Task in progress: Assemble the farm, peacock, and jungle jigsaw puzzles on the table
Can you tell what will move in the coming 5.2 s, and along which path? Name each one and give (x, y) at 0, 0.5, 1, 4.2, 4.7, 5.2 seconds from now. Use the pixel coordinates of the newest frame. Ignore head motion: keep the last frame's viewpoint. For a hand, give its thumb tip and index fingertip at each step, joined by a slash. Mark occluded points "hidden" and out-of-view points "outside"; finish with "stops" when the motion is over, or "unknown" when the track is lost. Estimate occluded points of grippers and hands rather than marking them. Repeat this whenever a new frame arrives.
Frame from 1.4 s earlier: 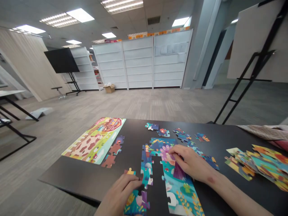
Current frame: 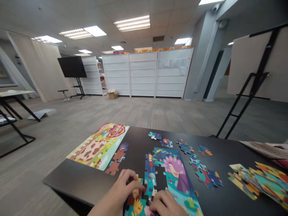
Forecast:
puzzle section with yellow flower: (138, 206) (141, 197) (141, 200) hidden hidden hidden
left hand: (140, 206)/(143, 190) outside/(147, 192) (146, 214)/(146, 195) unknown

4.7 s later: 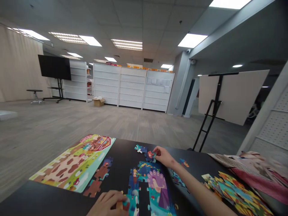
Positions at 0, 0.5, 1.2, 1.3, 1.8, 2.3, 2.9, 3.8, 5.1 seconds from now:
blue puzzle piece with red figure: (151, 155) (151, 159) (122, 178) (121, 180) hidden hidden (113, 165) stops
brown puzzle piece with teal edge: (102, 173) (102, 173) (102, 173) (102, 173) (102, 173) (102, 171) (128, 167) (121, 174) (104, 171)
blue and orange puzzle piece: (184, 163) (184, 163) (184, 163) (184, 163) (184, 163) (184, 163) (184, 163) (184, 163) (186, 169)
right hand: (152, 154)/(153, 152) (153, 156)/(153, 154) (122, 180)/(119, 176) (121, 182)/(118, 179) (116, 165)/(114, 165) (104, 175)/(106, 165) (132, 170)/(129, 167) (126, 174)/(122, 164) (179, 163)/(184, 163)

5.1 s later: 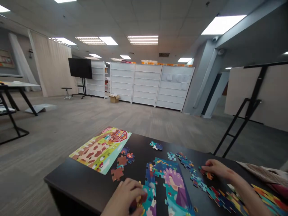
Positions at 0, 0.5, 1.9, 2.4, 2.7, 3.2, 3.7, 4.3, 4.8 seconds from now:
brown puzzle piece: (117, 174) (117, 174) (116, 175) (122, 179) (123, 180) (129, 177) (128, 173) (130, 176) (133, 177)
blue and orange puzzle piece: (207, 173) (139, 176) (157, 174) stops
left hand: (135, 203)/(143, 196) (136, 195)/(141, 172) (118, 181)/(122, 172) (116, 185)/(123, 168) (119, 186)/(128, 173) (124, 180)/(136, 180) (126, 179)/(133, 166) (132, 177)/(136, 173) (127, 183)/(141, 178)
right hand: (199, 166)/(205, 167) (141, 176)/(140, 170) (178, 166)/(175, 168) (176, 169)/(172, 171) stops

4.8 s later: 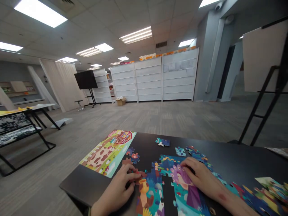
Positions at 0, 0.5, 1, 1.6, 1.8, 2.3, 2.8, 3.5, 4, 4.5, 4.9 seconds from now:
blue puzzle piece with red figure: (135, 157) (135, 157) (135, 157) (135, 157) (135, 157) (135, 157) (135, 157) (132, 161) (133, 166) stops
brown puzzle piece with teal edge: hidden (127, 162) (125, 164) (142, 171) stops
brown puzzle piece: (138, 178) (138, 176) (138, 176) (134, 189) (134, 190) (139, 183) stops
purple and blue puzzle piece: (130, 152) (130, 152) (130, 152) (130, 152) (130, 152) (130, 152) (130, 152) (130, 152) (130, 154) (132, 155) (136, 158)
left hand: (131, 184)/(145, 178) (123, 168)/(127, 157) (125, 170)/(127, 157) (126, 199)/(133, 189) (129, 201)/(136, 188) outside/(139, 193) (142, 195)/(144, 178) (130, 168)/(135, 161) (124, 162)/(132, 155) (132, 157)/(136, 154) (131, 160)/(139, 161)
right hand: (183, 165)/(181, 170) (183, 166)/(180, 171) (183, 166)/(181, 171) (182, 166)/(181, 171) (182, 166)/(181, 171) (181, 168)/(178, 170) (178, 186)/(171, 164) stops

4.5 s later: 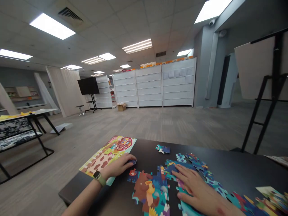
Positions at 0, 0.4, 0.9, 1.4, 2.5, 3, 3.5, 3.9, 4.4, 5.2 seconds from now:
dark indigo puzzle piece: (166, 150) (166, 150) (166, 150) (167, 151) (137, 153) (137, 158) (139, 159) (137, 160) stops
dark blue patterned puzzle piece: hidden hidden hidden hidden hidden hidden hidden (193, 155) (165, 159) (145, 166)
left hand: (133, 164)/(136, 161) (132, 167)/(139, 168) (131, 166)/(139, 170) (167, 154)/(169, 147) (137, 155)/(137, 151) (137, 157)/(140, 153) (133, 158)/(140, 161) (136, 167)/(139, 160) (136, 169)/(139, 161) (140, 167)/(139, 161)
right hand: (178, 194)/(172, 172) (179, 195)/(172, 172) (180, 198)/(172, 172) (181, 201)/(172, 173) (178, 194)/(173, 173) (180, 199)/(172, 172) (184, 177)/(178, 162) (193, 158)/(188, 152) (165, 158)/(163, 152) (143, 169)/(146, 166)

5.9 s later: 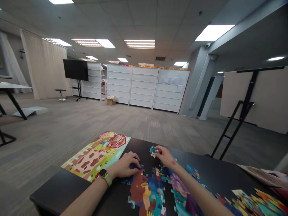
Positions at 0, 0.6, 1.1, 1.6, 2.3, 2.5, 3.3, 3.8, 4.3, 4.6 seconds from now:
teal, white and purple puzzle piece: (154, 154) (173, 212) outside outside outside outside outside stops
light teal puzzle piece: hidden (155, 152) (155, 152) (155, 152) (155, 152) (155, 152) (153, 152) (171, 197) (170, 202) (170, 203)
dark blue patterned puzzle piece: hidden hidden hidden hidden hidden hidden hidden (147, 176) (142, 167) (142, 167)
left hand: (138, 172)/(140, 171) (139, 172)/(141, 171) (139, 172)/(141, 171) (139, 172)/(141, 172) (140, 172)/(141, 171) (139, 172)/(141, 171) (139, 173)/(141, 170) (146, 175)/(148, 175) (163, 196)/(163, 192) (162, 204)/(164, 194)
right hand: (155, 154)/(154, 152) (174, 215)/(166, 202) outside outside outside outside (151, 151)/(151, 148) (172, 199)/(169, 192) (172, 210)/(172, 202) (171, 214)/(172, 205)

